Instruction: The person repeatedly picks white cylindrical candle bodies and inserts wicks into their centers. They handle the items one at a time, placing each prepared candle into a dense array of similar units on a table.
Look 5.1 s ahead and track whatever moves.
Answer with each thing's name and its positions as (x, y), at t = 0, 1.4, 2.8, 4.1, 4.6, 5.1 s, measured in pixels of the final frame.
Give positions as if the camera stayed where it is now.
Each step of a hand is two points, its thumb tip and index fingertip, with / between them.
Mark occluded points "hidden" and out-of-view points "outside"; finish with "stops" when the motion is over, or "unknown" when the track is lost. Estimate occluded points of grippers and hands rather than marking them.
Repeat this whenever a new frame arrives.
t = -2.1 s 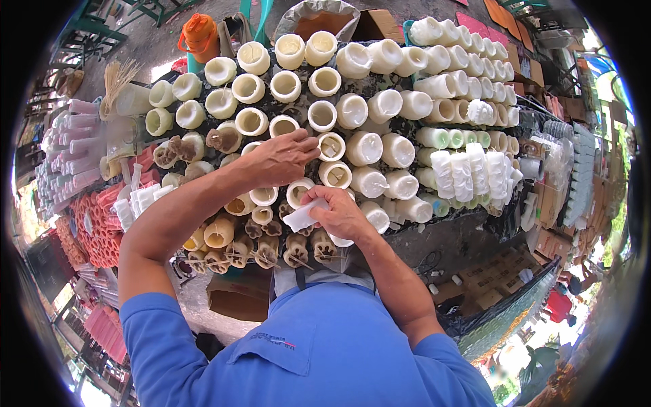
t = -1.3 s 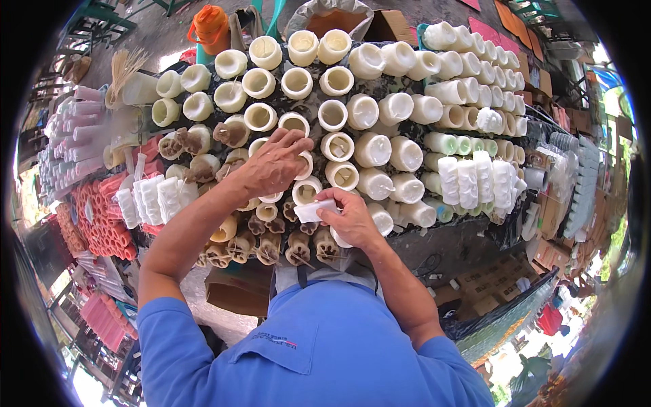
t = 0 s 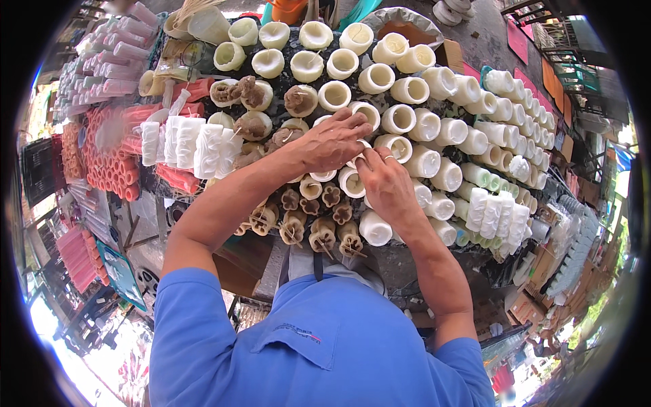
white wax piece: hidden hidden hidden (442, 170) (412, 125) (401, 122)
left hand: (353, 157)/(354, 152) (332, 145)/(336, 136) (365, 207)/(366, 200) (377, 115)/(378, 114) (383, 118)/(393, 112) (388, 122)/(390, 122)
right hand: (370, 175)/(362, 159) (363, 177)/(369, 167) (513, 260)/(515, 261) (449, 178)/(457, 165) (414, 131)/(427, 119) (400, 132)/(408, 122)

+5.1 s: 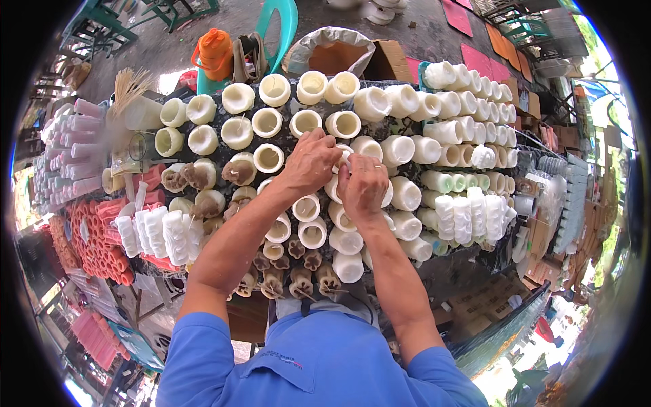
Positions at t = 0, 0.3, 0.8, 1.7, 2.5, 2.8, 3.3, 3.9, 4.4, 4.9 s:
white wax piece: hidden hidden hidden (507, 224) (348, 180) (350, 178) (342, 168) (339, 165) (328, 161) (340, 155)
left hand: (330, 163)/(332, 162) (329, 165)/(332, 164) (321, 157)/(336, 156) (324, 154)/(337, 152) (340, 157)/(343, 156) (344, 151)/(344, 149) (346, 152)/(346, 147) (348, 154)/(351, 147) (314, 156)/(314, 155) (325, 158)/(327, 157)
right hand: (344, 169)/(350, 157) (344, 174)/(346, 167) (420, 242)/(427, 236) (508, 219)/(516, 218) (347, 191)/(357, 176) (345, 185)/(357, 172) (345, 181)/(358, 171) (335, 171)/(345, 163) (329, 176)/(336, 160) (337, 168)/(345, 156)

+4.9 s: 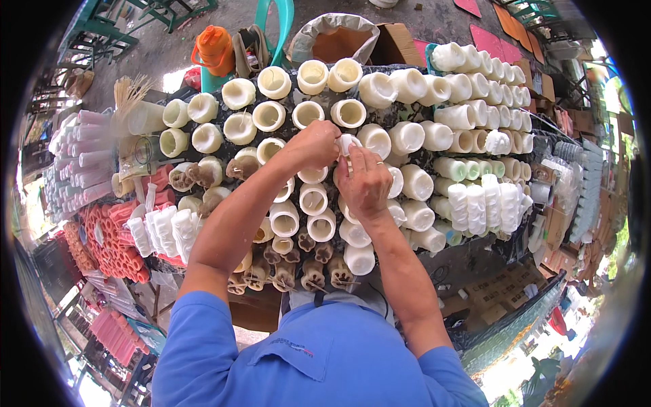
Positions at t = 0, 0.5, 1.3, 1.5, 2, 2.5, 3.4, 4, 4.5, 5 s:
white wax piece: hidden hidden hidden hidden hidden hidden (512, 204) (462, 298) (415, 319) (371, 284)
left hand: (332, 149)/(334, 148) (332, 147)/(336, 142) (337, 148)/(334, 137) (333, 148)/(332, 141) (333, 152)/(331, 141) (337, 145)/(328, 132) (384, 273)/(381, 258) (454, 308)/(452, 296) (406, 324)/(406, 306) (359, 293)/(362, 271)
right hand: (344, 159)/(351, 146) (342, 163)/(345, 154) (352, 162)/(361, 153) (356, 156)/(362, 147) (357, 152)/(360, 142) (360, 171)/(368, 154) (507, 211)/(513, 210) (464, 307)/(466, 291) (408, 329)/(417, 313) (369, 297)/(369, 277)

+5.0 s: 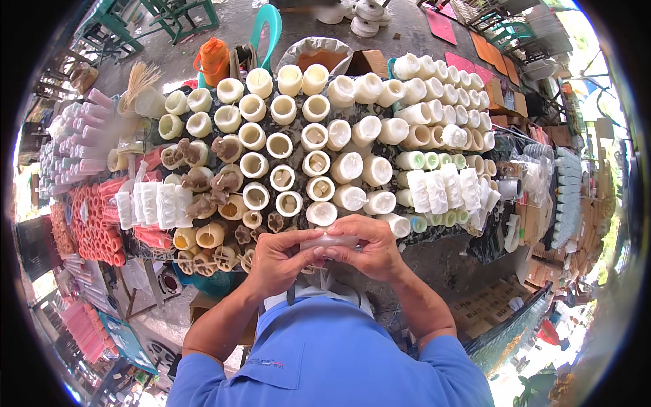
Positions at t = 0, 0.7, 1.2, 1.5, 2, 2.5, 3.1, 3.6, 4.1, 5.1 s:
white wax piece: (330, 242) (329, 186) (326, 106) (320, 107) hidden hidden hidden hidden hidden hidden
white wax piece: hidden hidden hidden hidden hidden hidden (476, 195) (528, 196) (320, 108) (317, 112)
left hand: (319, 251)/(321, 231) (303, 174)/(304, 161) (303, 120)/(303, 116) (302, 117)/(309, 112) (304, 111)/(317, 105) (301, 101)/(308, 99) (301, 101)/(304, 99) (302, 108)/(310, 105) (311, 106)/(316, 103) (315, 109)/(320, 109)
right hand: (329, 256)/(327, 232) (341, 186)/(341, 179) (328, 109)/(334, 99) (318, 114)/(325, 102) (327, 191)/(329, 182) (483, 211)/(486, 212) (470, 205)/(475, 207) (523, 209)/(527, 203) (329, 118)/(331, 106) (313, 118)/(316, 106)

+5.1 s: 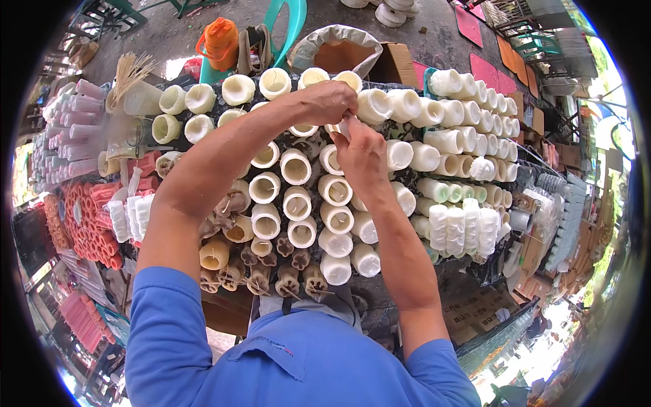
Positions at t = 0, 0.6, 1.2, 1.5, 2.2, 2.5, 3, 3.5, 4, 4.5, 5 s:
white wax piece: (344, 127) (364, 158) (342, 212) (339, 212) (327, 205) (365, 180) (362, 172) (352, 130) (345, 122) (346, 120) hidden
left hand: (339, 118)/(345, 118) (351, 163)/(352, 157) (332, 220)/(334, 213) (327, 215)/(331, 209) (315, 191)/(319, 194) (322, 128)/(323, 125) (330, 116)/(334, 116) (341, 111)/(340, 109) (340, 113)/(343, 112) stops
right hand: (338, 134)/(344, 120) (368, 165)/(370, 154) (339, 227)/(335, 205) (334, 222)/(329, 201) (334, 223)/(335, 203) (362, 192)/(370, 179) (360, 180)/(367, 172) (353, 138)/(359, 132) (343, 131)/(351, 119) (338, 136)/(343, 124) (337, 138)/(345, 128)

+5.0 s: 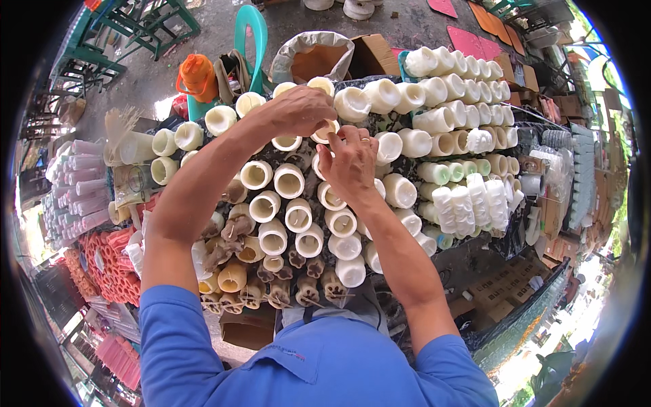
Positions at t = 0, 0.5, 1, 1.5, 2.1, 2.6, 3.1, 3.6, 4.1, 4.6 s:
white wax piece: hidden hidden (497, 188) (495, 230) (376, 248) (349, 203) (330, 87) (324, 85) hidden hidden
left hand: (321, 124)/(325, 119) (294, 183)/(296, 168) (350, 243)/(353, 233) (441, 279)/(441, 243) (366, 259)/(368, 240) (329, 202)/(329, 187) (305, 103)/(307, 99) (304, 95)/(312, 88) stops
right hand: (323, 148)/(329, 136) (404, 225)/(411, 215) (499, 184)/(503, 190) (503, 239)/(503, 228) (381, 261)/(376, 240) (355, 209)/(354, 191) (337, 96)/(344, 76) (327, 93)/(329, 82) (325, 97)/(327, 87) (349, 143)/(354, 133)

